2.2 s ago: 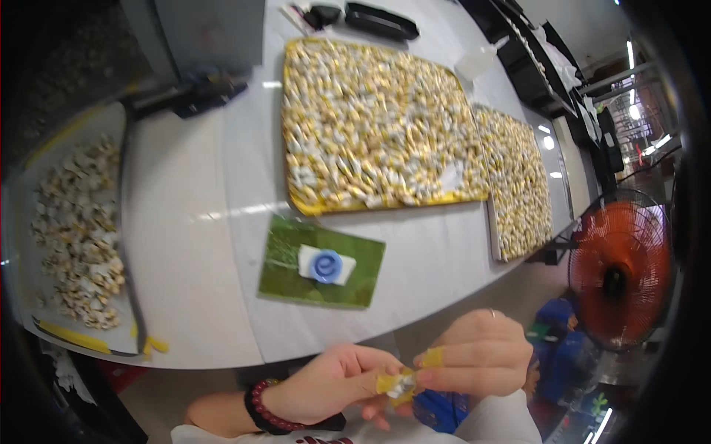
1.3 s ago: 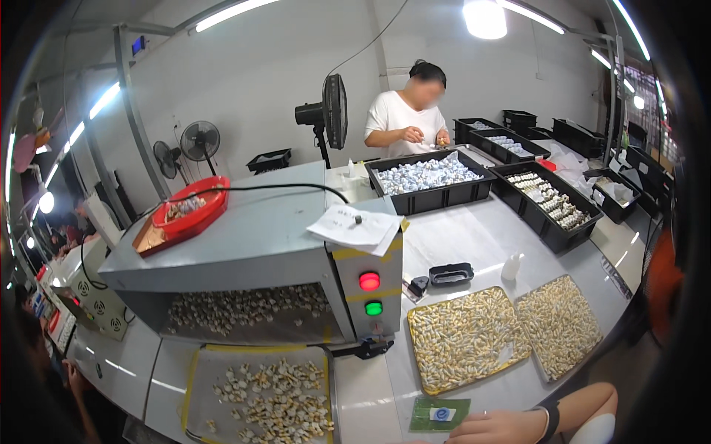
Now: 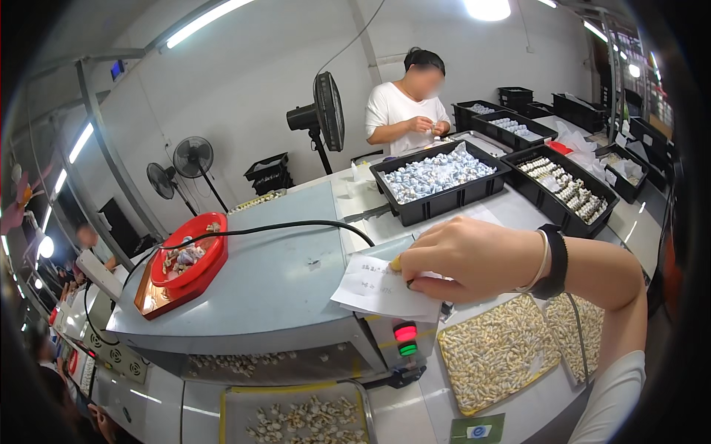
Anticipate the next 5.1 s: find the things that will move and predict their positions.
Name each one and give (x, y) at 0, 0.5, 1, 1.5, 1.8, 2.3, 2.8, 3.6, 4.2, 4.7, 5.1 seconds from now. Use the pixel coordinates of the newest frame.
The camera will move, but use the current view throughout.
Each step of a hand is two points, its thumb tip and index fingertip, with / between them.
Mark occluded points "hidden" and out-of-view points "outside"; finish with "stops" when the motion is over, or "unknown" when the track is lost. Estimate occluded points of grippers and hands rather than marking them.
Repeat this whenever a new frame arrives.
white handwritten paper note: (378, 286) (378, 286) (378, 285) (378, 284) (382, 268) (387, 260) (399, 258) (400, 273) (401, 286) stops
right hand: (421, 283)/(426, 275) (422, 305)/(420, 278) (426, 314)/(425, 292) (416, 313)/(420, 297) (428, 287)/(423, 277) (431, 291)/(435, 278) (438, 299)/(444, 292) outside unknown

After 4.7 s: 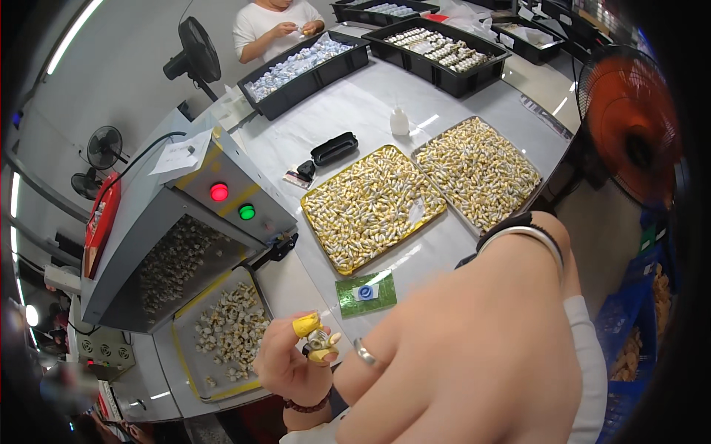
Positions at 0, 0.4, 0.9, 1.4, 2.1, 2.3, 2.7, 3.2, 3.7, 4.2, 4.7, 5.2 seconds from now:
small white and gold figurine body: (319, 340) (273, 284) (302, 300) (339, 286) (383, 316) (404, 310) (390, 288) (395, 277) (410, 280) (440, 306) (462, 325) (476, 338)
left hand: (345, 346)/(308, 317) (178, 300)/(247, 266) (247, 265)/(276, 217) (270, 242)/(322, 229) (329, 267)/(363, 236) (344, 260)/(390, 252) (313, 247)/(370, 226) (303, 239)/(356, 220) (319, 239)/(357, 219) (293, 221)/(320, 195) unknown
right hand: outside (403, 302)/(380, 345) (370, 247)/(300, 244) (326, 236)/(300, 227) (350, 250)/(347, 242) (357, 243)/(355, 229) (335, 266)/(342, 208) (336, 245)/(342, 210) (346, 244)/(352, 248) (324, 221)/(312, 209) (548, 245)/(544, 241) (510, 364)/(508, 368)

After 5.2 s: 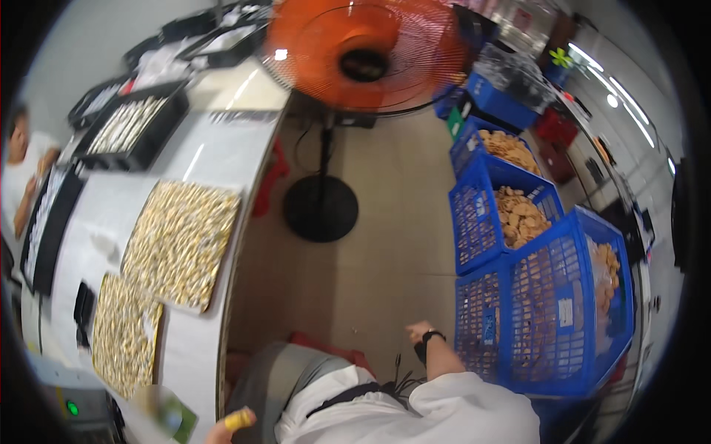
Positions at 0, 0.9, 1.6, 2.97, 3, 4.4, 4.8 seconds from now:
small white and gold figurine body: (354, 331) (354, 331) (354, 331) hidden hidden hidden (351, 372)
left hand: outside/(230, 416) (210, 434)/(194, 430) outside unknown
right hand: (403, 325)/(405, 327) (382, 370)/(383, 370) (352, 345)/(352, 339) (349, 338)/(351, 343) (351, 338)/(354, 343) outside (186, 407)/(156, 390)

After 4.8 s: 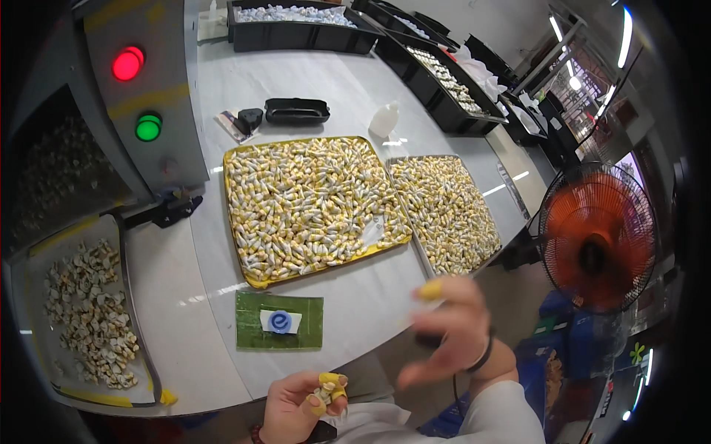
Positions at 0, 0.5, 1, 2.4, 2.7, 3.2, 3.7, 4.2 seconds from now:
small white and gold figurine body: (325, 394) (343, 397) (363, 397) (376, 426) (422, 423) (420, 422) (410, 433) (423, 433)
tiny white and yellow figurine arm: hidden hidden hidden (304, 318) (299, 314) (311, 342) (346, 395) (351, 395)
left hand: (322, 396)/(340, 373) (313, 386)/(351, 376) (319, 389)/(352, 378) (310, 430)/(321, 401) (320, 440)/(315, 406) (330, 423)/(306, 397) (345, 410)/(333, 388) (338, 400)/(328, 395)
right hand: (408, 352)/(414, 314) (444, 243)/(446, 235) (453, 236)/(452, 231) (327, 321)/(313, 314) (327, 319)/(308, 311) (328, 349)/(314, 341) (351, 397)/(351, 390) (349, 394)/(358, 390)

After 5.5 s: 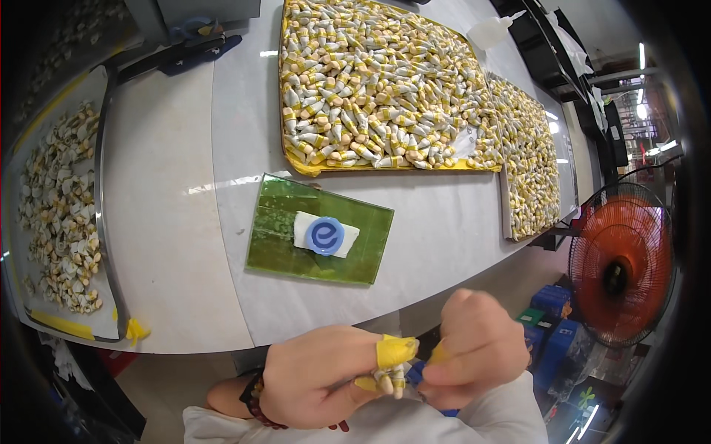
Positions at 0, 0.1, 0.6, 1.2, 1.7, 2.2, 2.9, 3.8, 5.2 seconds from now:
small white and gold figurine body: (390, 377) (398, 377) (398, 387) (312, 412) (97, 31) hidden hidden hidden hidden
small white and gold figurine body: hidden hidden hidden hidden hidden (35, 220) (336, 360) (327, 349) (372, 380)
tiny white and yellow figurine arm: (399, 384) (404, 389) (409, 396) hidden hidden hidden hidden hidden hidden
tiny white and yellow figurine arm: hidden hidden hidden hidden hidden hidden hidden (348, 242) (371, 367)
left hand: (387, 387)/(394, 346) (390, 392)/(393, 336) (389, 398)/(380, 343) (288, 405)/(261, 375) (83, 54)/(86, 34) (13, 251)/(52, 197) (319, 361)/(365, 341) (314, 363)/(348, 327) (350, 365)/(381, 374)
right hand: (406, 392)/(423, 375) (410, 380)/(421, 370) (396, 389)/(399, 378) (404, 390)/(429, 360) (447, 298)/(456, 297) (515, 181)/(520, 174) (469, 137)/(475, 129) (383, 247)/(377, 235) (399, 364)/(380, 366)

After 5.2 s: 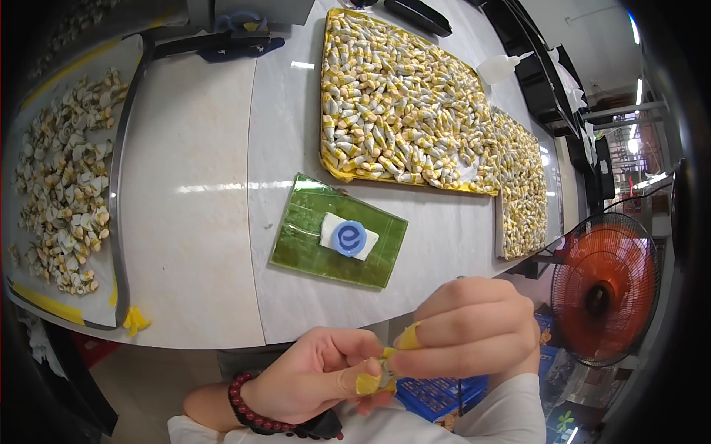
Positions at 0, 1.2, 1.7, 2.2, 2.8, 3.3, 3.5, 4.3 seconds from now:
small white and gold figurine body: (384, 375) (324, 376) (340, 390) (331, 391) (354, 385) (375, 385) (376, 386) (386, 384)
tiny white and yellow figurine arm: (389, 360) hidden (360, 397) (355, 401) (376, 393) (388, 393) (389, 391) (395, 393)
tiny white and yellow figurine arm: hidden hidden (377, 257) (378, 307) (379, 373) (380, 375) (379, 376) (396, 376)
left hand: (366, 360)/(391, 371) (318, 396)/(331, 352) (347, 416)/(345, 369) (343, 404)/(337, 366) (356, 389)/(367, 365) (369, 387)/(366, 372) (371, 384)/(369, 373) (382, 380)/(383, 350)
right hand: (413, 357)/(399, 357) (523, 196)/(526, 190) (407, 264)/(400, 252) (383, 262)/(359, 244) (384, 366)/(394, 357) (380, 373)/(398, 369) (380, 372)/(395, 369) (395, 380)/(406, 372)

